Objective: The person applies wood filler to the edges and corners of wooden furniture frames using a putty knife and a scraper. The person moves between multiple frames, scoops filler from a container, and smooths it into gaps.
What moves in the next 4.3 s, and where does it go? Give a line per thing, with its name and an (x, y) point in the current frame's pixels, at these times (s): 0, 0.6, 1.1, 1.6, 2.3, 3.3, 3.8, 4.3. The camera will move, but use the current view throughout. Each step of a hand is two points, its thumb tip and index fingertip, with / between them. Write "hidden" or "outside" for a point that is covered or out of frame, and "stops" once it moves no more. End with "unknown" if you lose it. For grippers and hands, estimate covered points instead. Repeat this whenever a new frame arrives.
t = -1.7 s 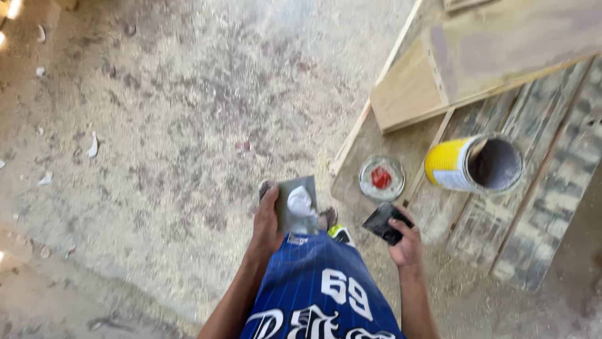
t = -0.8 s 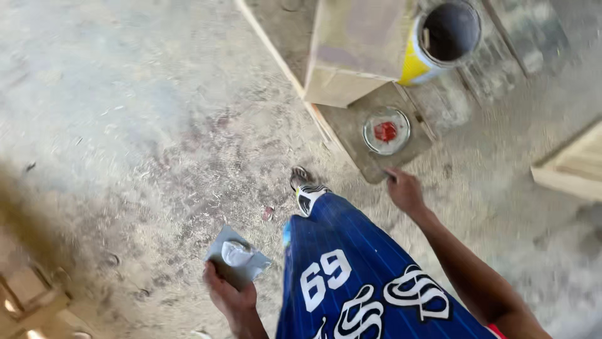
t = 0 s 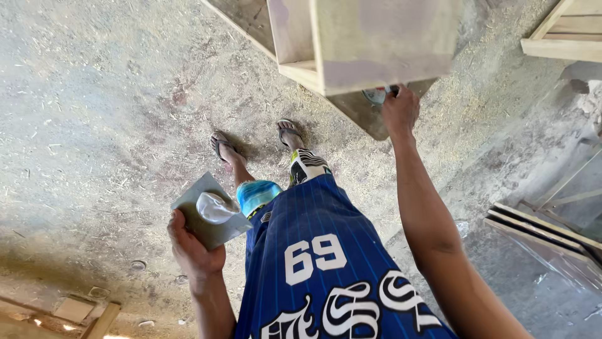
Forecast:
wide gray metal scraper plate: (211, 211) (189, 202) (204, 195) (204, 199) (269, 155) outside outside hidden
small dark putty knife blade: (392, 90) hidden hidden hidden (365, 141) outside hidden hidden
left hand: (174, 215)/(192, 206) (149, 201)/(170, 191) (164, 193)/(185, 185) (164, 199)/(182, 192) (239, 148)/(242, 129) outside unknown
right hand: (391, 93)/(388, 90) (374, 93)/(395, 84) (382, 90)/(397, 88) (377, 98)/(381, 97) (364, 142)/(362, 125) outside unknown

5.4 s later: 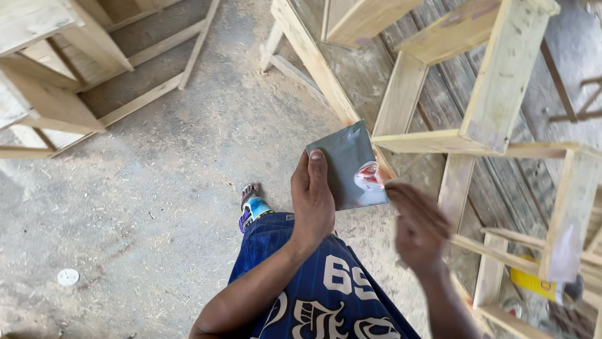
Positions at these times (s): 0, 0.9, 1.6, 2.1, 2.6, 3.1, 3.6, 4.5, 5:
wide gray metal scraper plate: (346, 167) (383, 161) (390, 159) (390, 190) (402, 216) (394, 212) (404, 208) (378, 168) (339, 134)
small dark putty knife blade: (399, 193) (409, 166) (424, 201) (444, 216) (461, 247) (418, 242) (566, 321) (413, 204) (394, 195)
left hand: (313, 152)/(335, 160) (373, 148)/(383, 152) (365, 146)/(377, 149) (375, 169)/(385, 182) (400, 202)/(400, 210) (391, 197)/(389, 208) (391, 183)/(398, 178) (354, 150)/(371, 159) (315, 132)/(328, 133)
right hand: (408, 206)/(396, 191) (399, 181)/(384, 177) (414, 205)/(426, 192) (427, 246)/(417, 228) (423, 248)/(431, 233) (389, 255)/(392, 238) outside/(540, 334) (410, 204)/(406, 184) (308, 134)/(289, 132)

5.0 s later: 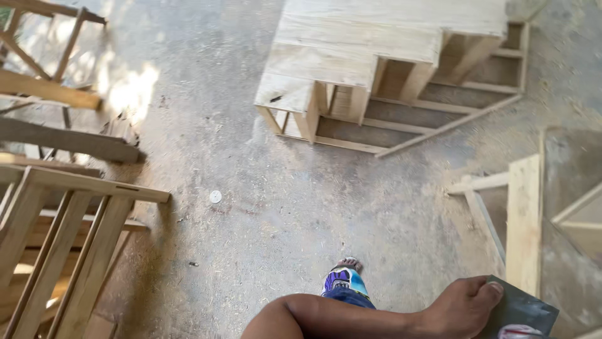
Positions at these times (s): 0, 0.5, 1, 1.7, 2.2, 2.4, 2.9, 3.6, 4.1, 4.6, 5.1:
wide gray metal scraper plate: (517, 315) (464, 265) (472, 263) (460, 254) (450, 284) (460, 286) (464, 254) outside outside outside outside
small dark putty knife blade: outside outside outside (465, 304) (496, 282) (525, 293) (499, 310) outside outside outside outside
left hand: (493, 289)/(501, 302) (451, 255)/(458, 258) (440, 232)/(459, 250) (421, 222)/(436, 236) (417, 248)/(427, 259) (447, 249)/(456, 262) (448, 221)/(457, 236) outside outside outside outside
right hand: (501, 290)/(482, 272) (481, 314)/(455, 284) outside (455, 287)/(462, 271) (483, 306)/(462, 277) (507, 320)/(490, 298) outside/(471, 328) outside outside outside outside

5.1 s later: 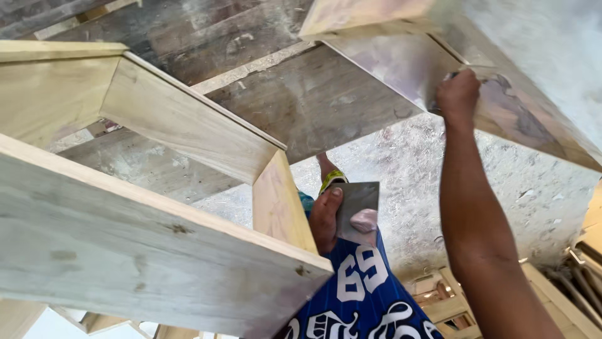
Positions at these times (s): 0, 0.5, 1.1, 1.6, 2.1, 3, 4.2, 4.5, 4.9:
wide gray metal scraper plate: (356, 213) (357, 215) (353, 213) (360, 212) (359, 213) (352, 204) (455, 230) (444, 234) (376, 204)
small dark putty knife blade: (442, 94) (446, 81) (445, 82) (443, 83) (438, 108) hidden (486, 252) (565, 268) (458, 216)
left hand: (336, 193)/(350, 199) (340, 189)/(354, 190) (334, 193)/(347, 198) (342, 189)/(354, 198) (341, 191)/(355, 194) (336, 183)/(349, 185) (425, 222)/(436, 228) (417, 221)/(426, 224) (345, 202)/(359, 194)
right hand: (448, 81)/(446, 85) (454, 60)/(453, 61) (430, 74)/(432, 79) (453, 73)/(454, 69) (444, 100)/(441, 102) (406, 77)/(408, 82) (492, 261)/(497, 243) (552, 282)/(553, 289) (461, 235)/(439, 234)

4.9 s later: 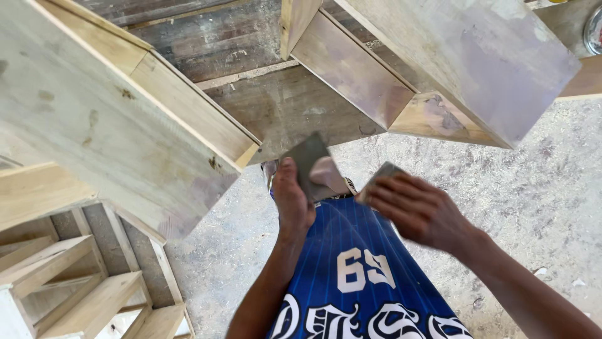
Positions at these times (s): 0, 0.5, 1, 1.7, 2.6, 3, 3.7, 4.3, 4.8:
wide gray metal scraper plate: (314, 169) (302, 181) (298, 180) (296, 179) (299, 180) (299, 178) (299, 189) (338, 163) (361, 182)
small dark putty knife blade: (383, 182) (396, 76) (379, 63) (362, 46) (328, 41) (370, 48) (335, 66) (368, 181) (476, 208)
left hand: (285, 159)/(302, 158) (278, 174)/(292, 171) (290, 189)/(282, 176) (279, 170)/(294, 176) (275, 174)/(287, 175) (280, 169)/(291, 169) (279, 180)/(289, 178) (311, 151)/(327, 150) (330, 158)/(347, 168)
right hand: (387, 202)/(365, 197) (396, 74)/(388, 67) (383, 64)/(378, 59) (364, 49)/(360, 38) (335, 40)/(326, 28) (371, 49)/(361, 40) (343, 68)/(339, 58) (375, 192)/(365, 168) (480, 261)/(457, 239)

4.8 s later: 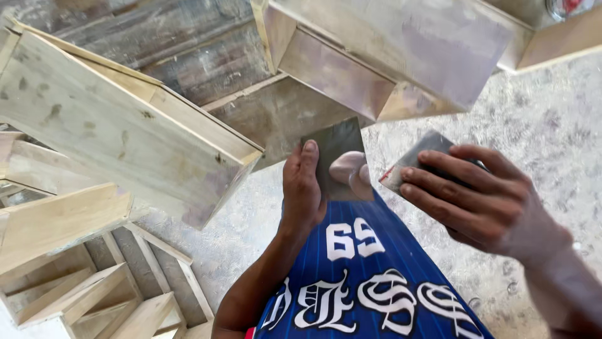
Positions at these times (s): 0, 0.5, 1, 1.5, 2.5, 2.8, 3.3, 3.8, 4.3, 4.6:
wide gray metal scraper plate: (339, 161) (286, 151) (296, 204) (277, 286) outside (94, 312) (78, 262) outside outside outside
small dark putty knife blade: (425, 162) (434, 111) (437, 25) (408, 33) outside (91, 310) (93, 289) (142, 255) (201, 154) (178, 165)
left hand: (309, 145)/(325, 151) (246, 156)/(263, 141) (261, 216)/(271, 198) (247, 307)/(254, 295) outside (64, 312)/(84, 304) (50, 250)/(70, 256) outside outside outside
right hand: (437, 205)/(414, 189) (443, 141)/(406, 146) (458, 45)/(425, 44) (431, 53)/(402, 52) outside (105, 314)/(82, 322) (91, 319)/(80, 306) (151, 263)/(133, 241) (204, 158)/(201, 152) (183, 165)/(181, 157)

